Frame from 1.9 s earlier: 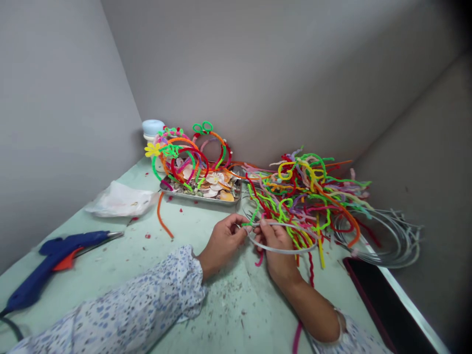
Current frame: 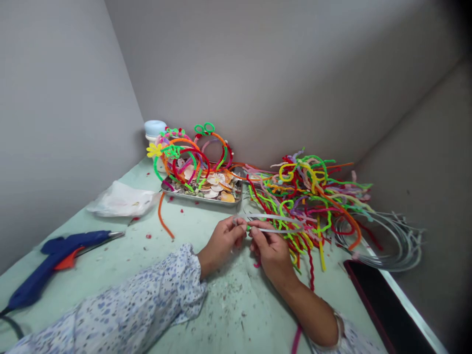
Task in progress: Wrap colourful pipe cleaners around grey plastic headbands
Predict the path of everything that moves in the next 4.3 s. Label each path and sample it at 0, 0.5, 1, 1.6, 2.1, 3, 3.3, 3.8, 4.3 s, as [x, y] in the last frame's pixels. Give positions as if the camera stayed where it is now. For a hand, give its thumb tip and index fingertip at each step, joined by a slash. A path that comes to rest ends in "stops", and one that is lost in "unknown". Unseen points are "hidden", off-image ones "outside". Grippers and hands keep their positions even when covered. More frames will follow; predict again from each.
grey plastic headband: [274, 225] [274, 245] [274, 251] [276, 266] [278, 274] [279, 282] [279, 276] [275, 273] [270, 265]
left hand: [249, 226]/[246, 233] [254, 227]/[251, 233] [253, 227]/[251, 232] [252, 226]/[251, 232] [249, 228]/[250, 231] [247, 227]/[252, 230] [247, 227]/[253, 228] [244, 224]/[249, 225] [243, 221]/[245, 222]

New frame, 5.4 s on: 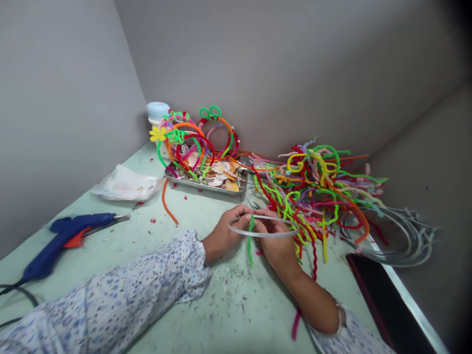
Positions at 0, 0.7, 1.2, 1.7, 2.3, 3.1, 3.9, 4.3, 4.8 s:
grey plastic headband: [263, 235] [263, 231] [271, 196] [274, 169] [278, 196] [284, 232] [285, 232] [286, 229] [284, 233]
green pipe cleaner: [250, 240] [244, 238] [242, 233] [251, 213] [255, 210] [256, 204] stops

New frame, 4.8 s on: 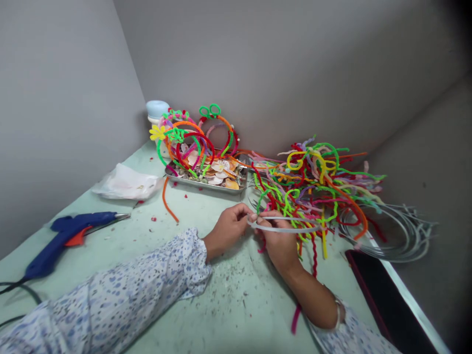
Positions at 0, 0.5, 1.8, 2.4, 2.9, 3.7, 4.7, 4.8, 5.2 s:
grey plastic headband: [284, 230] [285, 227] [271, 207] [273, 194] [270, 206] [270, 209] [273, 229] [274, 231] [274, 237]
green pipe cleaner: [259, 203] [260, 202] [257, 205] [257, 206] [256, 212] [252, 216] [256, 219] stops

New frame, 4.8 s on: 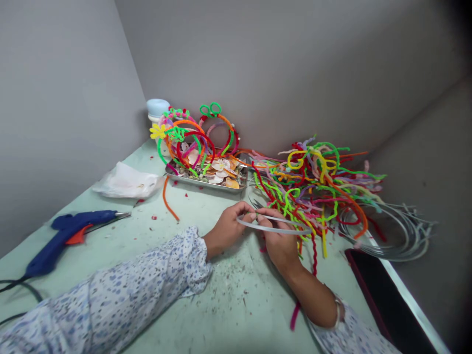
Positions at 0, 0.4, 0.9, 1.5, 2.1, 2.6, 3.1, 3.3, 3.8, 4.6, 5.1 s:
grey plastic headband: [274, 230] [274, 236] [277, 248] [281, 255] [283, 254] [276, 248] [264, 215] [262, 214] [272, 228] [271, 218] [277, 215]
green pipe cleaner: [256, 218] [257, 215] [257, 214] [257, 214] [257, 218] [255, 225] [253, 228] [255, 230] [258, 229] [258, 235] [259, 234]
left hand: [259, 215]/[255, 218] [258, 214]/[256, 216] [257, 214]/[256, 216] [257, 215]/[256, 216] [255, 214]/[259, 215] [253, 211]/[256, 215] [250, 208]/[251, 210] [251, 209]/[252, 212] [256, 211]/[255, 215] stops
right hand: [261, 216]/[257, 213] [261, 215]/[258, 213] [262, 214]/[259, 214] [262, 213]/[257, 216] [261, 213]/[261, 228] [261, 213]/[266, 234] [256, 220]/[255, 231] [259, 215]/[256, 219] [264, 213]/[261, 211] [263, 213]/[260, 213] [263, 212]/[262, 216]

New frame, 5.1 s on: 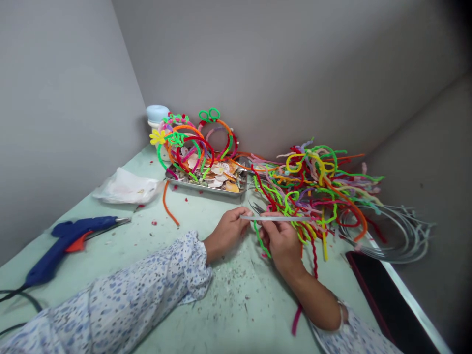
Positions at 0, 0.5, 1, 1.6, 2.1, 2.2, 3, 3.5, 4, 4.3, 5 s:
grey plastic headband: [277, 218] [281, 206] [284, 215] [283, 187] [283, 192] [283, 194] [286, 229] [286, 225] [288, 234] stops
green pipe cleaner: [260, 238] [260, 237] [262, 236] [259, 235] [264, 229] [264, 226] [263, 207] stops

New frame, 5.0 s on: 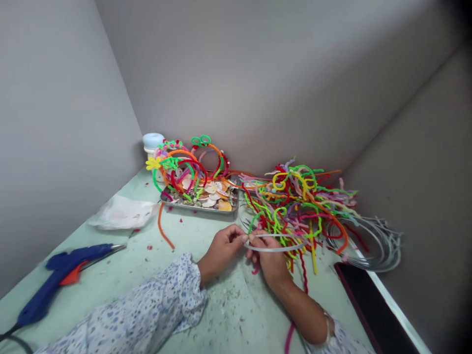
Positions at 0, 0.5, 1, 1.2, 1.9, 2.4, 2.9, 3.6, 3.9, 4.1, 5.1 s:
grey plastic headband: [278, 249] [279, 249] [279, 253] [276, 239] [273, 245] [259, 241] [256, 247] [263, 270] [264, 274] [264, 275] [263, 263]
green pipe cleaner: [251, 223] [252, 224] [252, 227] [250, 225] [249, 227] [245, 227] [244, 230] [246, 230] [247, 226] [248, 226] [248, 234]

